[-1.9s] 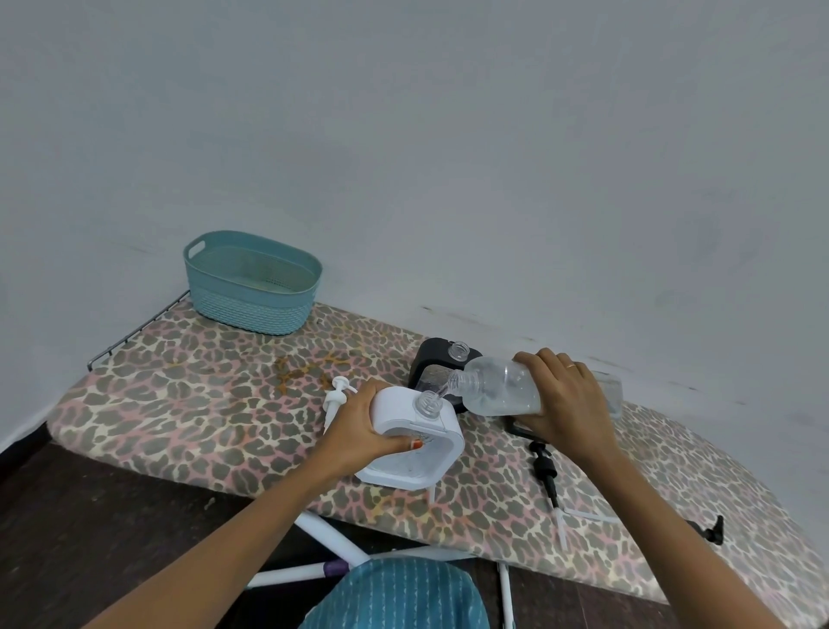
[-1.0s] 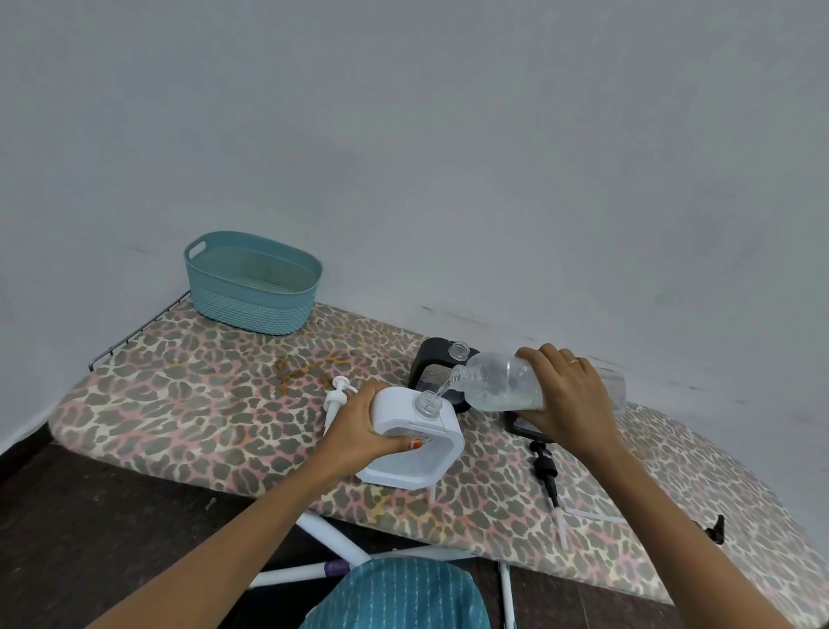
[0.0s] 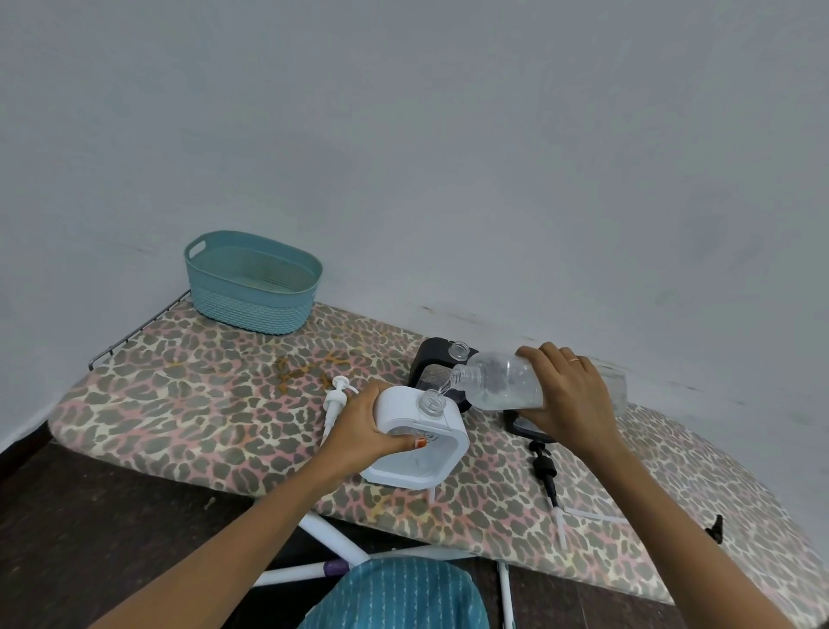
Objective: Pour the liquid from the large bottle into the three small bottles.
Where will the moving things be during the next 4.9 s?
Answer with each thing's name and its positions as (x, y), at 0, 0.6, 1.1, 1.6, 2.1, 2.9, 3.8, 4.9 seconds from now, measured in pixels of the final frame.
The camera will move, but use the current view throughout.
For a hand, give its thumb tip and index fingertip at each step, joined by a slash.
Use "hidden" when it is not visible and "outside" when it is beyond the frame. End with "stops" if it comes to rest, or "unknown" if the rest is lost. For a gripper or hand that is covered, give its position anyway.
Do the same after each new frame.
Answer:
large clear plastic bottle: (536, 385) (538, 384) (540, 385) (540, 385) (543, 384) (546, 382) (542, 386) (520, 427)
small white square dispenser bottle: (416, 438) (418, 440) (418, 442) (418, 443) (419, 443) (420, 444) (424, 445) (394, 393)
left hand: (422, 438)/(402, 398) (424, 440)/(405, 399) (423, 440)/(404, 398) (423, 442)/(405, 398) (425, 442)/(406, 397) (426, 443)/(408, 400) (430, 444)/(409, 405) (395, 390)/(378, 355)
right hand: (517, 412)/(526, 362) (521, 412)/(526, 362) (521, 413)/(527, 362) (522, 412)/(528, 361) (523, 409)/(530, 359) (525, 405)/(531, 358) (525, 412)/(530, 363) (492, 416)/(541, 395)

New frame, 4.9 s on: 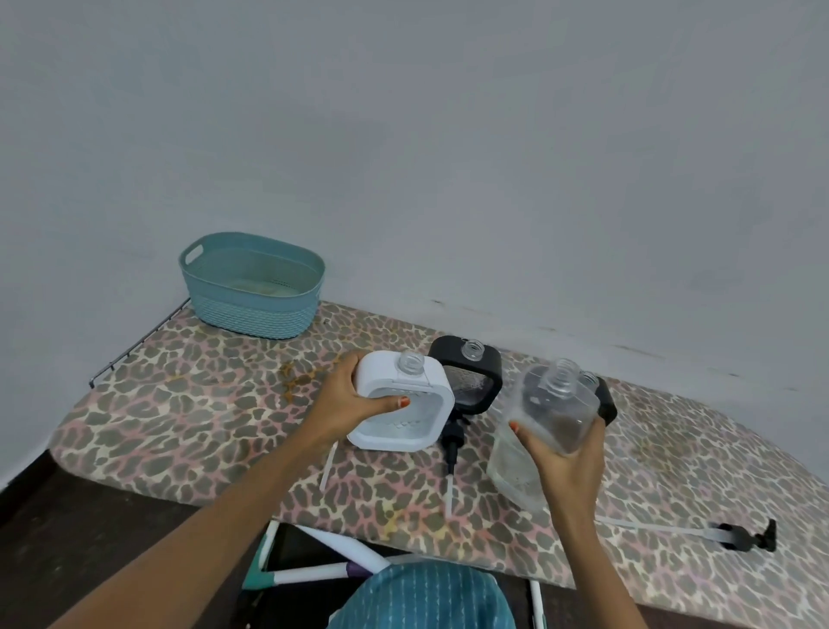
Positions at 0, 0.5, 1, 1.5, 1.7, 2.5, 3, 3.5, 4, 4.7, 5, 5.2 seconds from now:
large clear plastic bottle: (541, 434) (553, 448) (555, 450) (554, 445) (554, 448) (553, 450) (551, 449) (537, 438) (540, 414) (540, 408) (545, 406) (547, 405)
small white square dispenser bottle: (402, 402) (375, 336) (360, 336) stops
small black square dispenser bottle: (466, 375) (466, 375) (466, 375) (466, 375) (466, 375) (465, 374) (466, 361) (422, 421) (418, 453) stops
left hand: (403, 399)/(383, 361) (376, 334)/(361, 302) (358, 337)/(353, 302) (360, 340)/(345, 294) (381, 316)/(371, 275) (467, 380)/(455, 344) (467, 363)/(446, 327) (430, 420)/(410, 372) (431, 455)/(417, 404) stops
right hand: (510, 423)/(565, 399) (523, 442)/(592, 414) (522, 448)/(584, 420) (522, 442)/(589, 416) (520, 441)/(584, 422) (516, 444)/(575, 424) (520, 442)/(572, 421) (507, 443)/(553, 400) (507, 437)/(537, 383) (513, 431)/(524, 379) (522, 434)/(529, 378) (523, 435)/(529, 379)

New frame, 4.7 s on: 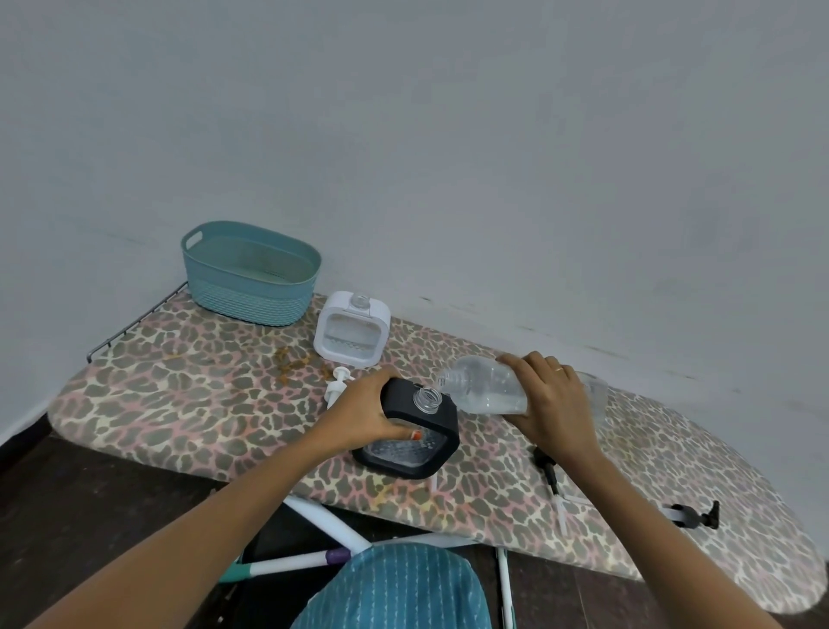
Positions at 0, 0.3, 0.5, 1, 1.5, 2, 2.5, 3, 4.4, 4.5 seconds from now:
large clear plastic bottle: (521, 390) (525, 389) (527, 388) (530, 382) (532, 380) (535, 380) (536, 378) (538, 377) stops
right hand: (496, 412)/(508, 364) (503, 415)/(512, 364) (505, 415)/(512, 364) (507, 413)/(515, 360) (510, 409)/(518, 356) (514, 409)/(518, 357) (516, 408)/(520, 352) (520, 404)/(523, 353) (529, 401)/(527, 350) (531, 400)/(527, 350)

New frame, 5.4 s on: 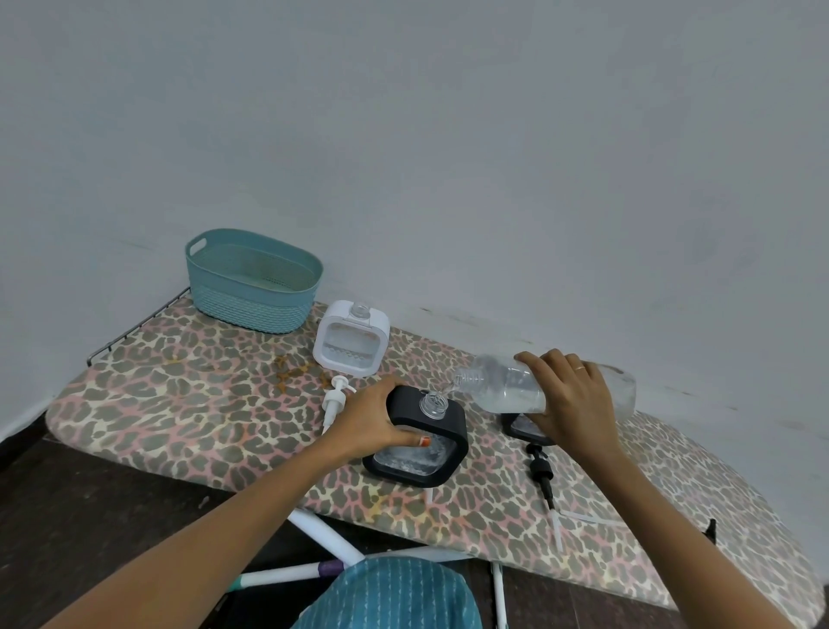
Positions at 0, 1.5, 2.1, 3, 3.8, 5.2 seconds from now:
large clear plastic bottle: (544, 388) (549, 387) (552, 389) (546, 394) (537, 435) (544, 449)
small black square dispenser bottle: (417, 437) (420, 440) (421, 440) (424, 441) (442, 409) (452, 372)
left hand: (429, 437)/(414, 390) (433, 440)/(418, 395) (433, 440)/(418, 394) (436, 442)/(420, 396) (450, 410)/(434, 372) (450, 383)/(444, 339)
right hand: (532, 414)/(528, 361) (534, 413)/(533, 362) (541, 413)/(535, 362) (528, 421)/(531, 369) (510, 421)/(558, 398) (514, 442)/(567, 422)

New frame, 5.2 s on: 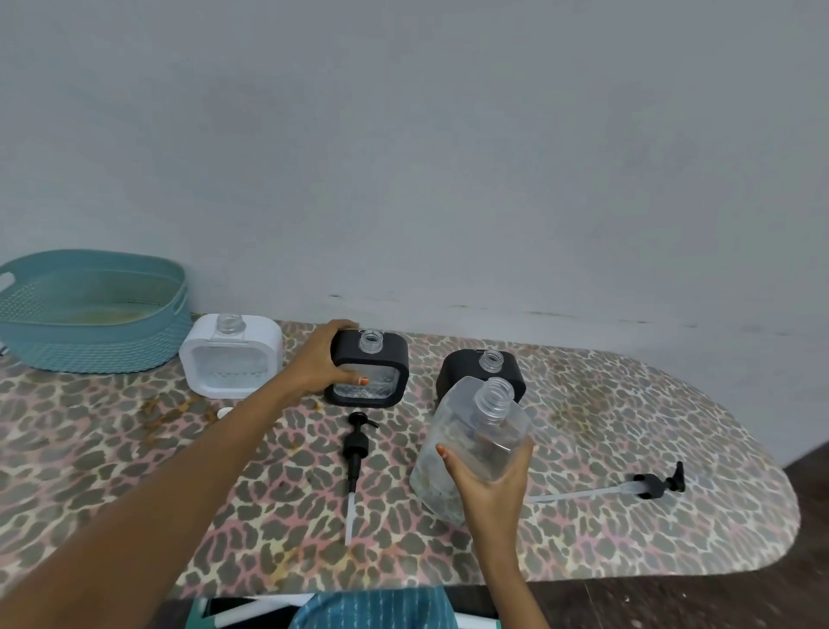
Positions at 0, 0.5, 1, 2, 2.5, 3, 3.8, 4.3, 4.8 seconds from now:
large clear plastic bottle: (469, 453) (471, 454) (471, 452) (455, 444) (428, 411) (442, 405) (450, 392) (458, 390) (461, 384)
small black square dispenser bottle: (478, 374) (478, 374) (507, 368) (254, 476) (227, 542) (220, 561) (224, 553) (230, 548) (231, 551)
left hand: (367, 382)/(354, 329) (478, 377)/(467, 324) (484, 379)/(471, 345) (310, 431)/(285, 376) (303, 483)/(287, 424) (310, 492)/(295, 437) (312, 492)/(298, 435) stops
right hand: (433, 453)/(494, 411) (429, 448)/(492, 419) (436, 452)/(493, 415) (421, 447)/(471, 407) (404, 450)/(431, 376) (423, 430)/(416, 372) (430, 417)/(415, 365) (436, 416)/(422, 363) (443, 408)/(425, 357)

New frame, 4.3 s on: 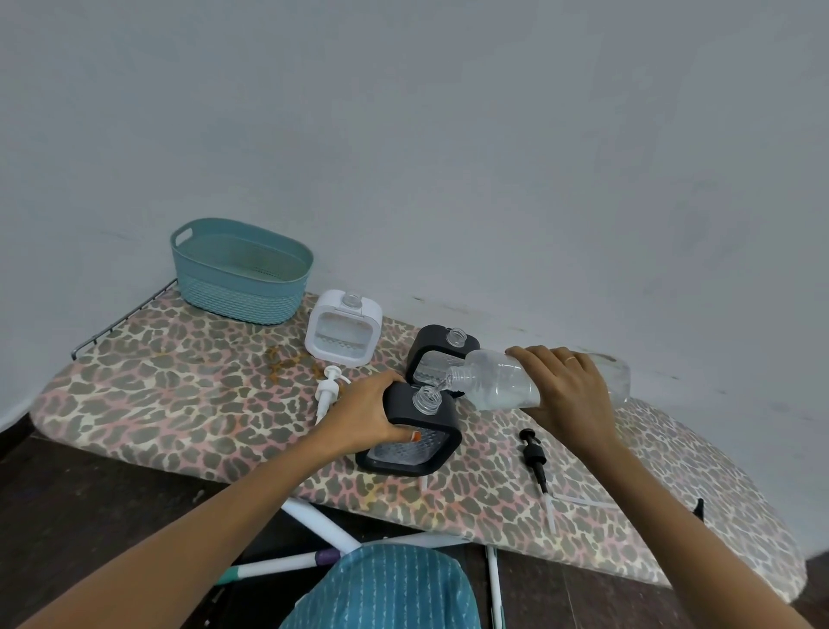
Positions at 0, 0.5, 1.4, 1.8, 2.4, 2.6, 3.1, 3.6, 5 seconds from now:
large clear plastic bottle: (540, 380) (544, 375) (552, 374) (555, 374) (558, 370) (558, 369) (560, 369) (562, 368) (569, 365)
right hand: (516, 399)/(517, 353) (523, 394)/(521, 349) (530, 390)/(527, 347) (533, 387)/(531, 347) (542, 385)/(532, 345) (540, 386)/(532, 345) (543, 383)/(534, 345) (546, 383)/(535, 345) (555, 377)/(539, 340)

